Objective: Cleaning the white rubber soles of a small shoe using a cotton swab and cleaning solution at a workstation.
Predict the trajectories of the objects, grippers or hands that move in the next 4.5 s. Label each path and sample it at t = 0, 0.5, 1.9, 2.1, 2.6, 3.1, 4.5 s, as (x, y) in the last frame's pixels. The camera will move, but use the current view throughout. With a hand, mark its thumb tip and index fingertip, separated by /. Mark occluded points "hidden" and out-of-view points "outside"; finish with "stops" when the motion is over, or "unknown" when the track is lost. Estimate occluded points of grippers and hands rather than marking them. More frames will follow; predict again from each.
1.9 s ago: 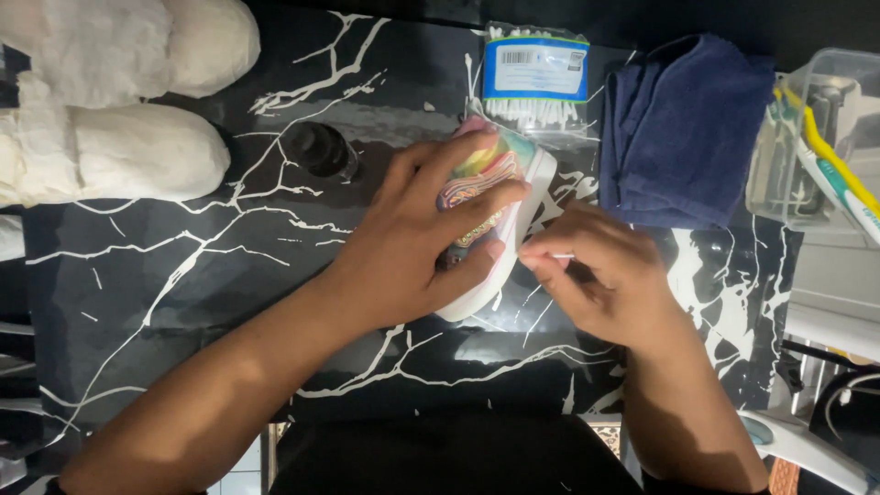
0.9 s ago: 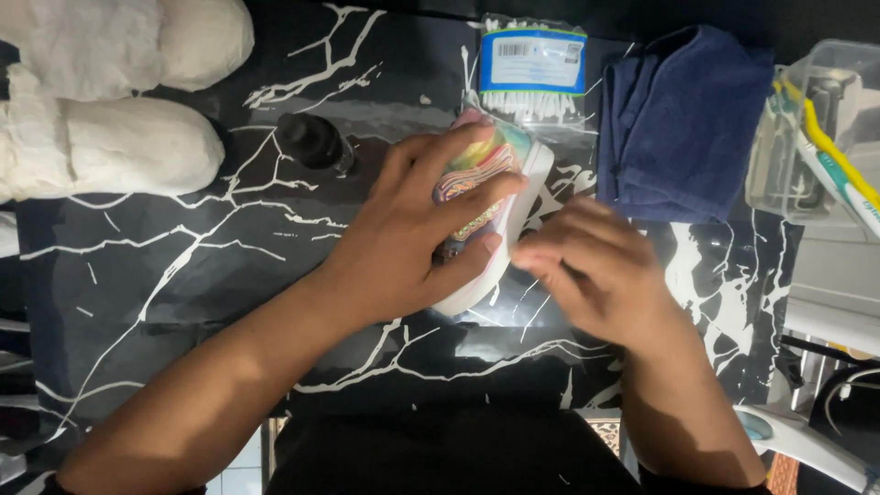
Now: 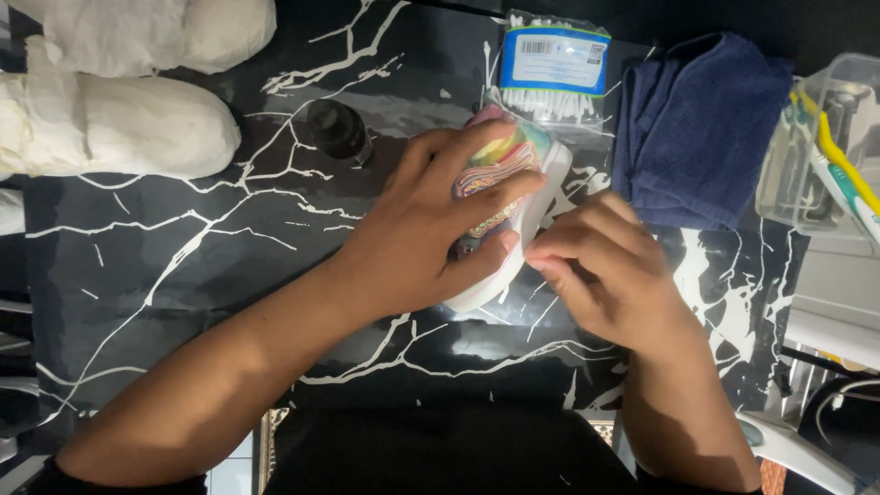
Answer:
white cotton swab: (557, 260) (551, 276) (523, 312) hidden hidden hidden (603, 152)
left hand: (512, 233)/(538, 186) (512, 234)/(538, 185) (505, 232)/(533, 184) (507, 229)/(535, 186) (508, 232)/(533, 185) (509, 233)/(529, 181) (516, 260)/(531, 177)
right hand: (534, 263)/(531, 254) (522, 279)/(526, 273) (498, 312)/(498, 305) (511, 295)/(510, 291) (476, 327)/(477, 317) (472, 317)/(483, 323) (591, 149)/(590, 143)

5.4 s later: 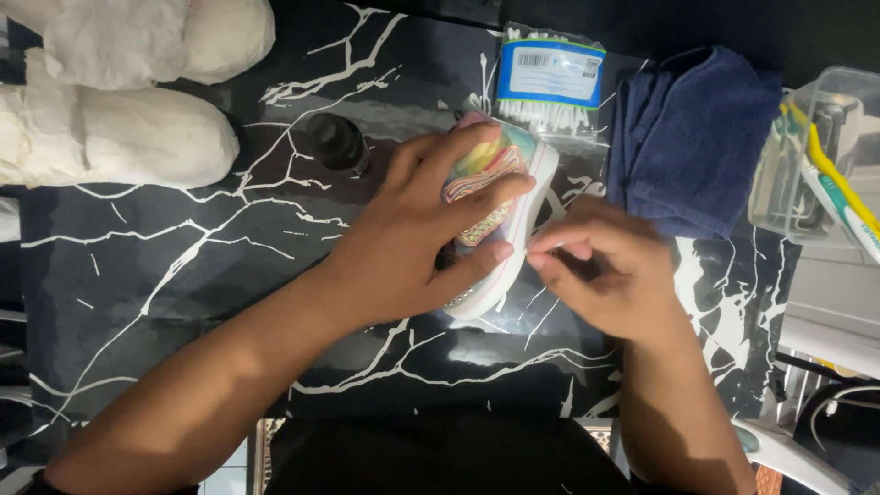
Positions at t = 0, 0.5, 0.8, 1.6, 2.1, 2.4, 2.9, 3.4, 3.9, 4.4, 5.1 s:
small pastel rainbow sneaker: (496, 214) (495, 212) (494, 213) (496, 214) (494, 212) (490, 213) (490, 213) (495, 215) (498, 215) (500, 207) (542, 218)
white cotton swab: (550, 249) (544, 274) (539, 271) (544, 296) (517, 322) (501, 337) (492, 352) (569, 224) (593, 166) (608, 171) (651, 202)
left hand: (503, 244)/(526, 190) (505, 245)/(525, 189) (503, 245)/(525, 189) (504, 245)/(525, 188) (502, 248)/(523, 188) (501, 245)/(524, 189) (499, 247)/(521, 188) (505, 245)/(529, 189) (506, 242)/(530, 190) (508, 292)/(523, 196) (517, 293)/(550, 273)
right hand: (530, 257)/(532, 250) (530, 277)/(526, 273) (530, 272)/(526, 266) (516, 290)/(518, 281) (522, 301)/(514, 300) (487, 338)/(486, 321) (475, 343)/(482, 353) (544, 222)/(546, 219) (574, 160)/(574, 161) (592, 163)/(589, 165) (580, 278)/(612, 218)

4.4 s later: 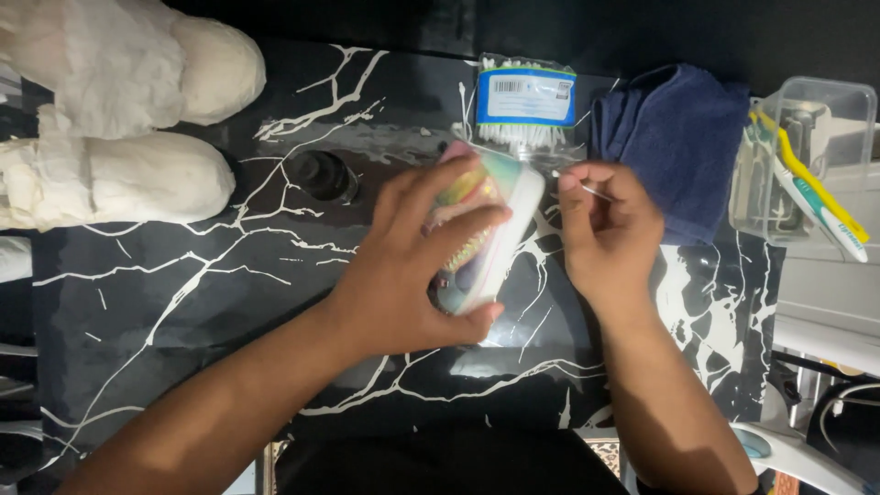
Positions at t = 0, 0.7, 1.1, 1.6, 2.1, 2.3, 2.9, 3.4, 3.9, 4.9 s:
small pastel rainbow sneaker: (481, 227) (522, 236) (553, 222) (537, 250) (534, 242) (532, 238) (528, 249) (492, 166) (466, 167) (466, 167)
white cotton swab: (584, 187) (622, 216) (670, 284) (636, 345) (636, 335) (634, 334) (648, 349) (598, 275) (584, 232) (582, 288)
small black spray bottle: (325, 177) (325, 177) (325, 177) (325, 177) (325, 177) (325, 177) (325, 177) (325, 177) (366, 215) (469, 310)
left hand: (494, 307)/(501, 215) (505, 307)/(528, 288) (507, 298)/(510, 240) (496, 289)/(494, 233) (497, 287)/(489, 216) (496, 284)/(487, 210) (501, 305)/(491, 225) (487, 237)/(511, 211) (433, 287)/(401, 239) (494, 336)/(519, 238)
right hand: (569, 180)/(567, 182) (561, 291)/(588, 232) (548, 290)/(632, 276) (600, 319)/(575, 269) (567, 325)/(608, 322) (616, 331)/(630, 274) (552, 332)/(620, 327) (495, 255)/(566, 253) (495, 289)/(556, 244) (582, 286)/(575, 278)

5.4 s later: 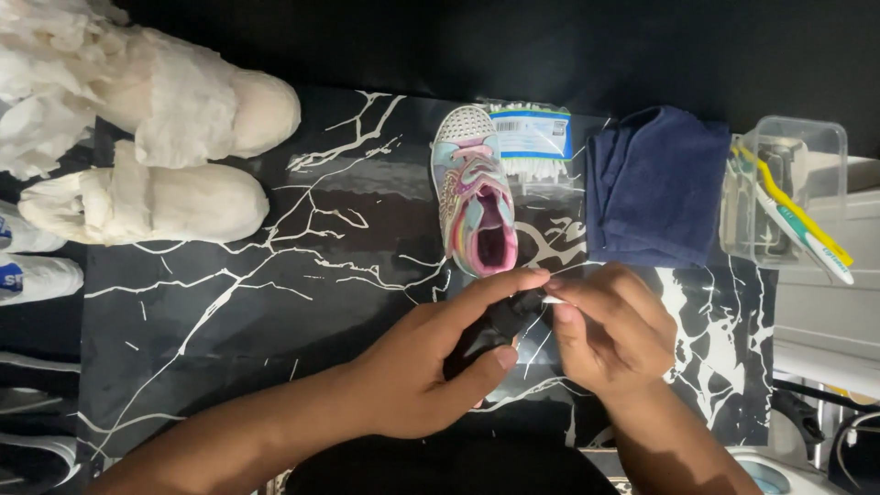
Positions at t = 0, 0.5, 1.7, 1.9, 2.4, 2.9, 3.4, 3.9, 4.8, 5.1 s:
small pastel rainbow sneaker: (473, 193) (473, 193) (473, 193) (473, 193) (488, 216) (512, 284) (481, 259) (473, 246) stops
white cotton swab: (555, 300) (547, 296) (546, 269) (510, 308) (508, 303) (553, 304) (596, 269) (573, 262) (549, 280) (551, 267)
small black spray bottle: (495, 330) (492, 329) (396, 226) (360, 179) (345, 169) stops
blue-labelled pack of cotton swabs: (531, 143) (531, 143) (531, 143) (531, 143) (531, 143) (566, 193) (542, 201) (550, 196) stops
left hand: (509, 355)/(538, 272) (506, 346)/(536, 272) (421, 244)/(409, 183) (380, 186)/(371, 148) (401, 227)/(298, 162) (533, 398)/(559, 192) (521, 295)/(472, 225) (497, 262)/(458, 203) (506, 270)/(462, 204) (505, 265)/(464, 204)
right hand: (560, 301)/(557, 288) (550, 298)/(552, 281) (548, 268)/(543, 266) (518, 310)/(512, 300) (517, 305)/(511, 290) (555, 307)/(539, 302) (610, 262)/(584, 272) (582, 263)/(587, 263) (550, 285)/(557, 277) (557, 266)/(559, 256)

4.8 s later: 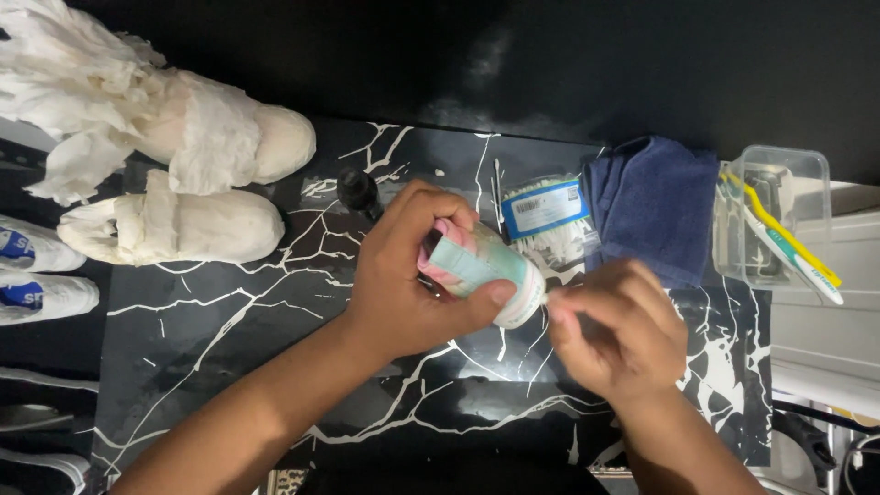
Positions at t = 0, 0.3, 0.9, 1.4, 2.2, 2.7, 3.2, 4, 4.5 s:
right hand: (551, 304)/(557, 296) (557, 285)/(559, 276) (559, 281)/(553, 281) (565, 282)/(558, 281) (558, 300)/(554, 291) (562, 290)/(560, 282) (562, 292)/(566, 283) (548, 309)/(556, 302) (545, 316)/(547, 309)

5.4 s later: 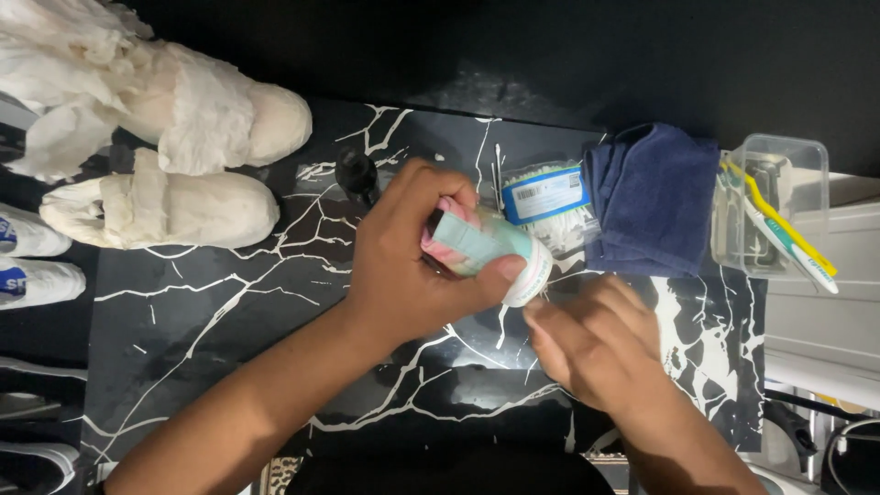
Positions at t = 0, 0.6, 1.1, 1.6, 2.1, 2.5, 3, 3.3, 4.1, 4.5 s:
left hand: (518, 261)/(470, 212) (523, 268)/(474, 216) (522, 264)/(474, 214) (524, 269)/(471, 222) (517, 268)/(471, 215) (524, 267)/(474, 217) (532, 273)/(480, 223) (524, 267)/(477, 221) (524, 263)/(480, 218) (530, 273)/(480, 224)
right hand: (535, 316)/(538, 307) (560, 298)/(555, 288) (552, 301)/(555, 293) (559, 293)/(567, 282) (536, 316)/(542, 305) (538, 316)/(541, 302) (555, 301)/(556, 294) (552, 306)/(558, 304) (557, 287)/(560, 279) (549, 300)/(553, 295)

